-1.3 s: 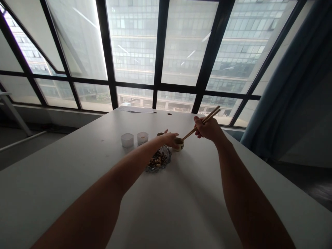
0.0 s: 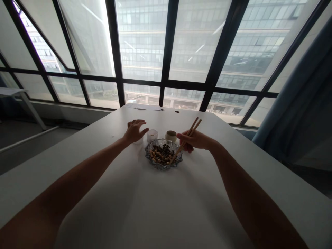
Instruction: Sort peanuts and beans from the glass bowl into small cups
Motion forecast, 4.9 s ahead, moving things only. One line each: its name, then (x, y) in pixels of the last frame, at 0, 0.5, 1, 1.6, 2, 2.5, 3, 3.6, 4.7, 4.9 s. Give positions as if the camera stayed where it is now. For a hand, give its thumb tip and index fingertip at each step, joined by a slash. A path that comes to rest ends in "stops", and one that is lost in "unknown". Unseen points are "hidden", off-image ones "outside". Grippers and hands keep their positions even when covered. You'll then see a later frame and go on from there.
pair of wooden chopsticks: (186, 140) (185, 133) (182, 135) (191, 130) (189, 131) (202, 124) (204, 125) (203, 125) (186, 134) (185, 134)
left hand: (149, 129)/(147, 124) (142, 136)/(137, 129) (142, 138)/(136, 129) (143, 136)/(137, 126) (155, 137)/(152, 126) (156, 135)/(152, 124) (175, 140)/(176, 125) (175, 140)/(173, 124) (137, 138)/(132, 130) (138, 139)/(131, 130)
right hand: (175, 135)/(182, 146) (176, 125)/(178, 137) (174, 126)/(177, 137) (186, 119)/(186, 131) (185, 120)/(185, 131) (197, 112)/(194, 124) (198, 115)/(196, 126) (196, 114)/(193, 128) (177, 130)/(181, 138) (175, 131)/(180, 139)

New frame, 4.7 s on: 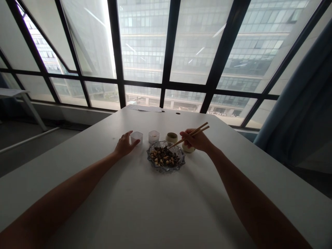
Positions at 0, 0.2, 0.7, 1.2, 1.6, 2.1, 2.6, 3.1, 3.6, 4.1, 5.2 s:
pair of wooden chopsticks: (189, 136) (188, 137) (194, 131) (182, 144) (183, 138) (184, 137) (192, 131) (188, 136) (184, 137) (182, 140) (182, 140)
left hand: (139, 140)/(133, 131) (139, 141)/(132, 132) (139, 141)/(133, 132) (139, 141)/(133, 132) (139, 141)/(133, 132) (139, 142)/(134, 131) (139, 140)/(132, 130) (157, 138)/(157, 126) (158, 139)/(158, 127) (149, 138)/(146, 131) (138, 141)/(133, 132)
right hand: (180, 132)/(183, 140) (177, 133)/(182, 141) (187, 124)/(189, 133) (175, 134)/(180, 146) (176, 130)/(177, 140) (177, 129)/(178, 139) (189, 119)/(187, 132) (182, 128)/(182, 137) (178, 128)/(176, 138) (174, 132)/(177, 143) (172, 137)/(176, 145)

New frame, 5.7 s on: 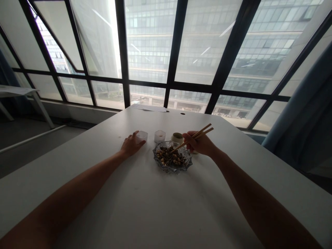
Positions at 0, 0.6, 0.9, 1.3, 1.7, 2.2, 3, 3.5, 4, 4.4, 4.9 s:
pair of wooden chopsticks: (191, 140) (190, 139) (190, 140) (191, 140) (198, 132) (197, 132) (174, 136) (164, 140) (177, 140) (186, 141) (187, 142)
right hand: (181, 135)/(186, 144) (180, 136)/(185, 145) (179, 137)/(185, 145) (180, 135)/(185, 144) (191, 123)/(190, 135) (192, 122)/(187, 133) (165, 131)/(166, 138) (155, 139)/(160, 144) unknown

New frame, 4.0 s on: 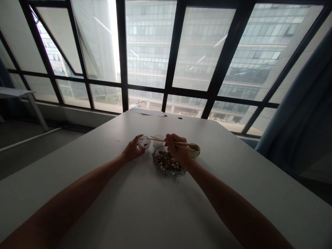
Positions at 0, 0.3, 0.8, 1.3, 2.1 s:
pair of wooden chopsticks: (175, 145) (184, 145) (185, 147) (192, 156) (211, 143)
translucent plastic cup: (144, 142) (142, 142) (140, 141) (137, 139) (137, 139)
left hand: (144, 148)/(143, 135) (143, 146)/(140, 135) (141, 145)/(137, 134) (160, 142)/(157, 129) (160, 140)/(156, 129)

